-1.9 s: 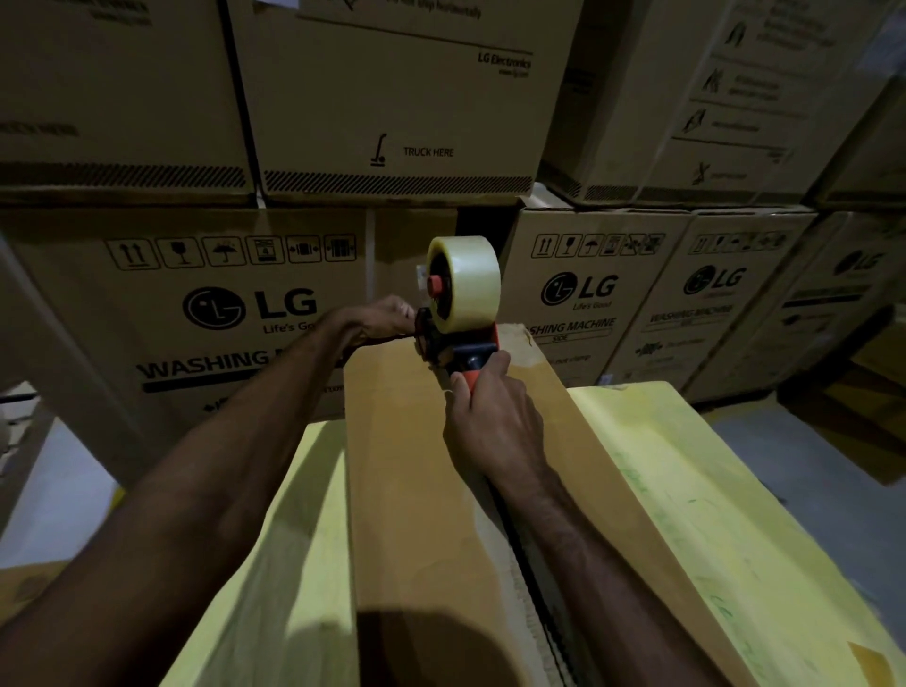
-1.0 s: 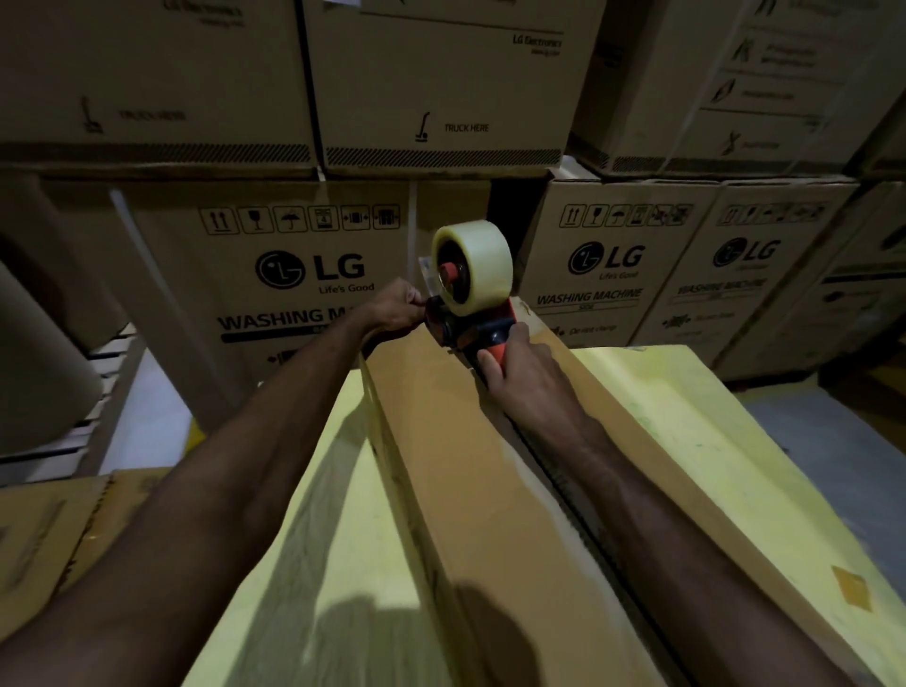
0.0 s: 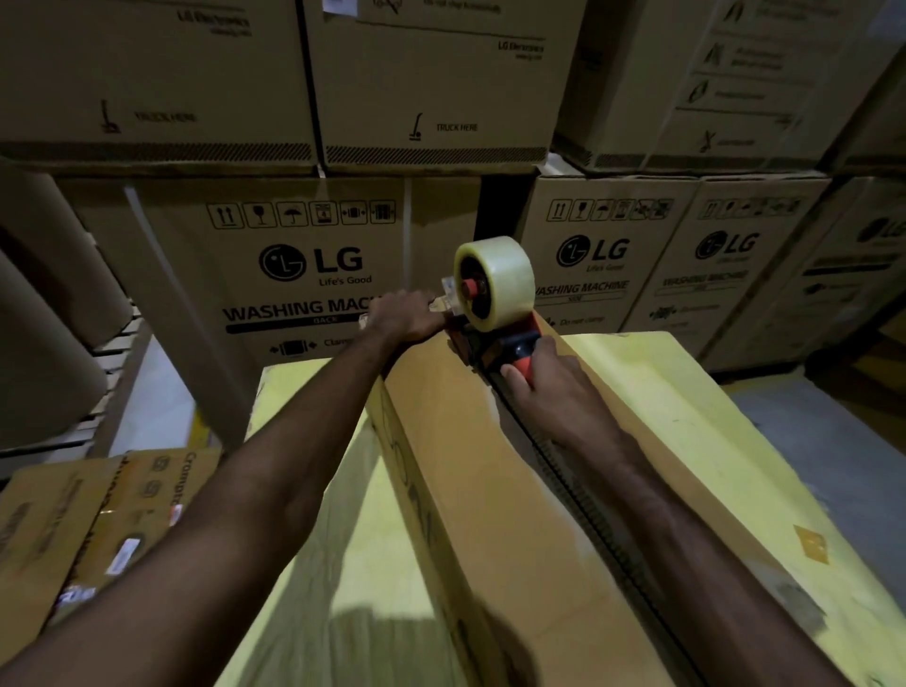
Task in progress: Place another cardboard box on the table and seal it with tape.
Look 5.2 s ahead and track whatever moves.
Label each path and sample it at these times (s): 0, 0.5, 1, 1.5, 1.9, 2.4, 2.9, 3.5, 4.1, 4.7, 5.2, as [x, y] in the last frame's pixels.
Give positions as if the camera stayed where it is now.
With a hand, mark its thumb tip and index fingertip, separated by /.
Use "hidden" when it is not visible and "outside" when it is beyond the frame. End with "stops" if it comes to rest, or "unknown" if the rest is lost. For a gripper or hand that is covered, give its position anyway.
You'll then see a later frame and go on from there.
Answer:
brown cardboard box: [538, 503] [538, 502] [537, 512] [541, 521] [538, 514] [535, 518] [544, 545] [549, 572] [562, 587] [589, 628] [582, 617]
red tape dispenser with clear tape roll: [494, 312] [521, 342] [533, 358] [537, 379] [563, 426] [577, 449] [666, 626] [686, 623] outside outside outside
left hand: [462, 310]/[436, 301] [467, 310]/[439, 299] [483, 375]/[501, 365] [482, 372]/[506, 361] [487, 380]/[511, 359] [507, 425]/[531, 415] [541, 466]/[555, 421] [585, 619]/[602, 526] [609, 664]/[606, 530] outside/[655, 633] outside/[655, 639]
right hand: [506, 364]/[531, 357] [535, 405]/[557, 397] [547, 419]/[572, 415] [549, 446]/[574, 439] [565, 504]/[598, 504] [582, 526]/[606, 520] outside outside outside outside outside

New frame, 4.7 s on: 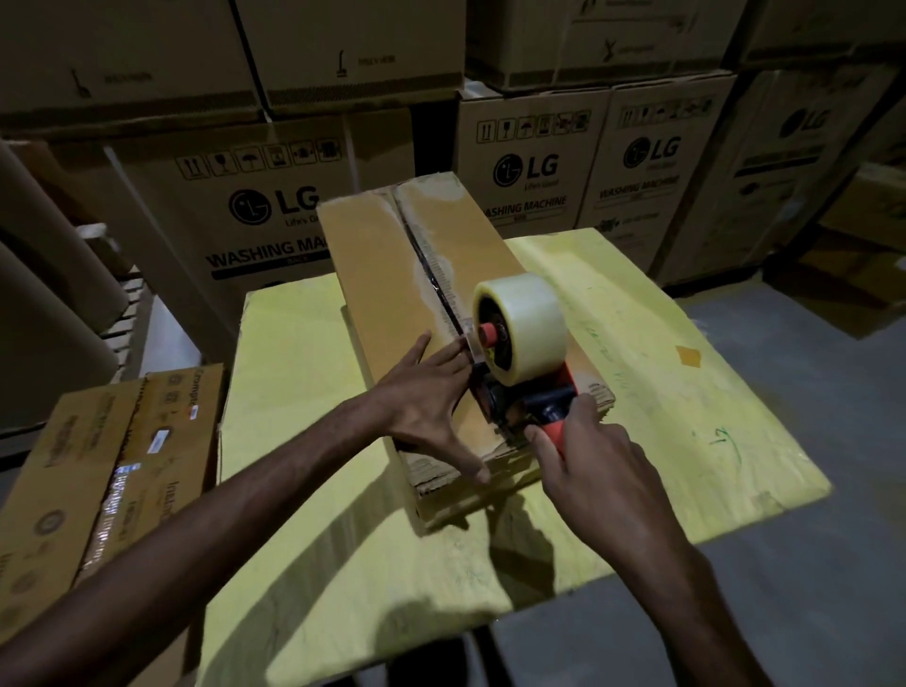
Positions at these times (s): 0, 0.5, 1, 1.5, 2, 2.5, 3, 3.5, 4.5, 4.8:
brown cardboard box: [450, 337] [447, 334] [443, 337] [451, 343] [454, 341] [453, 337] [461, 325] [450, 329] [418, 316] [418, 316]
red tape dispenser with clear tape roll: [522, 361] [546, 398] [566, 436] [594, 548] [563, 532] [548, 514] [616, 577] [619, 565] [522, 520] [479, 463]
left hand: [486, 471]/[500, 346] [492, 458]/[503, 353] [516, 448]/[530, 398] [512, 450]/[530, 389] [508, 447]/[531, 389] [510, 448]/[534, 392] [524, 490]/[559, 438] [480, 514]/[498, 457] [449, 557]/[461, 538] [384, 495]/[418, 496]
right hand: [529, 421]/[562, 416] [558, 473]/[595, 470] [568, 519]/[613, 523] [586, 637]/[622, 594] [551, 588]/[585, 566] [539, 576]/[556, 541] [593, 622]/[589, 654] [584, 614]/[584, 652] [516, 601]/[514, 568] [458, 556]/[472, 538]

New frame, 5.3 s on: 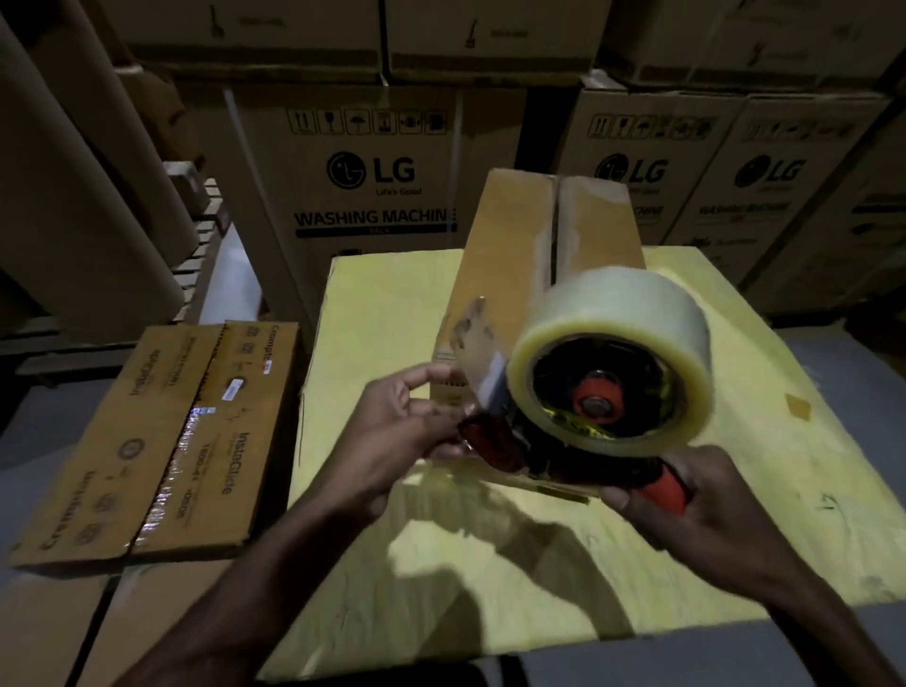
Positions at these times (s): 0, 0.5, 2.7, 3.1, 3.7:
brown cardboard box: [538, 312] [538, 312] [560, 331] [556, 328] [544, 318]
red tape dispenser with clear tape roll: [592, 399] [585, 315] [680, 291] [667, 349] [603, 327]
left hand: [466, 413]/[462, 376] [426, 337]/[401, 296] [507, 427]/[475, 375] [501, 432]/[474, 383] [469, 388]/[437, 336]
right hand: [604, 497]/[616, 500] [633, 375]/[612, 350] [746, 391]/[711, 356] [755, 337]/[712, 307] [660, 393]/[634, 354]

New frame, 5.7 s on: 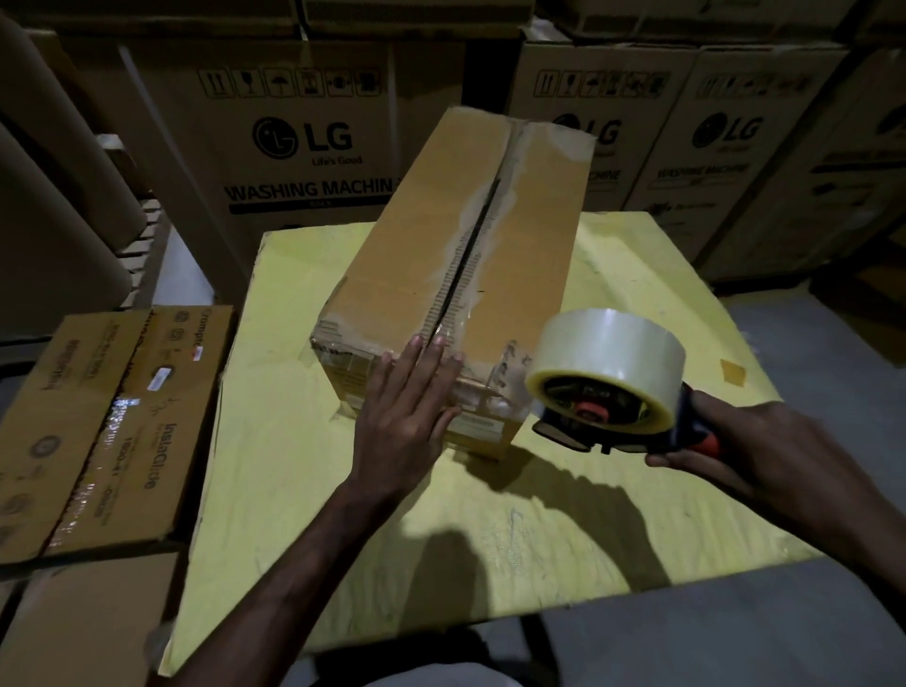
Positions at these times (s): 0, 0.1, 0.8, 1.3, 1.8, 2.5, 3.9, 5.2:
brown cardboard box: hidden [461, 286] [455, 263] [461, 255] [456, 253] [461, 253] [453, 252] [443, 262]
red tape dispenser with clear tape roll: hidden [612, 393] [552, 349] [571, 388] [513, 416] [500, 418] [550, 449] [557, 455]

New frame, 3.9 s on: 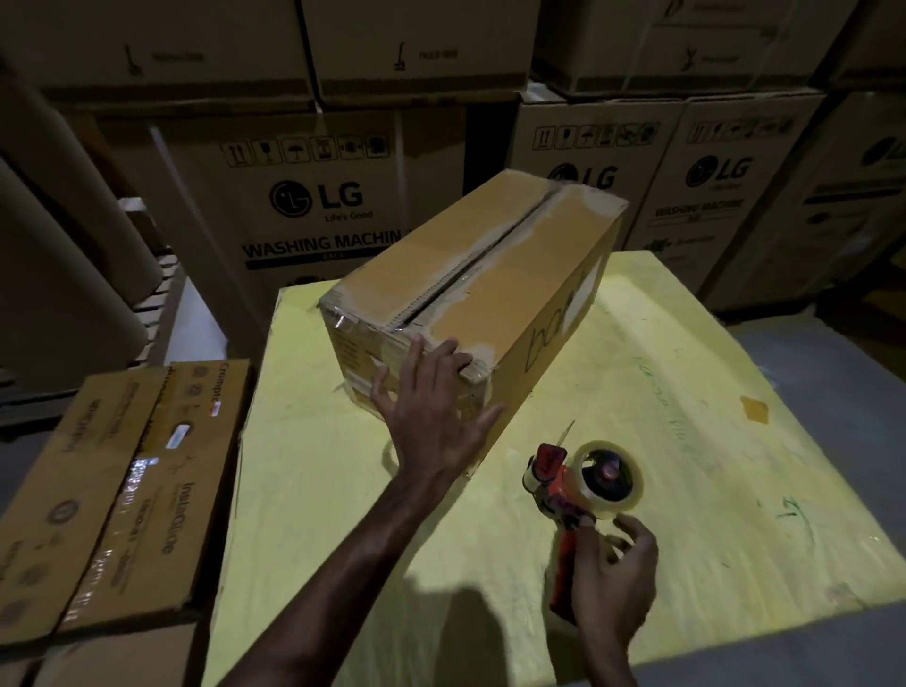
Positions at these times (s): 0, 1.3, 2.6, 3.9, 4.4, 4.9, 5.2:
brown cardboard box: [474, 309] [469, 320] [485, 313] [433, 311] [403, 300] [415, 301] [419, 297]
left hand: [504, 401]/[465, 361] [327, 376]/[357, 332] [380, 387]/[400, 352] [327, 303]/[284, 289] [308, 334]/[261, 310] [455, 336]/[408, 289] [414, 319]/[381, 289]
right hand: [588, 517]/[617, 518] [566, 429]/[519, 356] [554, 413]/[539, 370] [390, 391]/[463, 345] [436, 276]/[459, 251] [542, 217]/[565, 229] [562, 249]/[578, 268]

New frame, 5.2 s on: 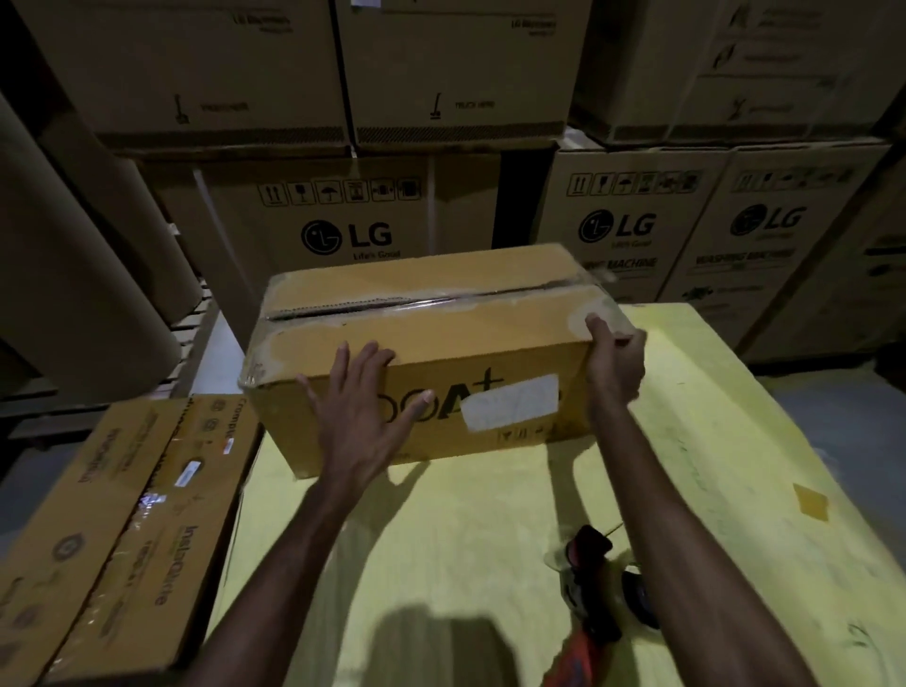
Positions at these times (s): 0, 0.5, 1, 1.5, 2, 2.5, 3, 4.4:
brown cardboard box: [436, 357] [422, 386] [423, 408] [434, 417] stops
red tape dispenser with clear tape roll: [597, 598] [597, 598] [597, 598] [597, 598] [618, 610] [652, 669] outside [363, 352]
left hand: [426, 390]/[394, 353] [380, 370]/[335, 332] [383, 423]/[339, 391] [302, 416]/[340, 413] [456, 620]/[460, 637] [520, 601]/[535, 640] [481, 679]/outside [282, 406]/[293, 414]
right hand: [592, 316]/[609, 335] [379, 530]/[430, 468] [519, 377]/[545, 360] [632, 519]/[651, 514] [554, 632]/[556, 659] outside outside [387, 447]/[402, 394]

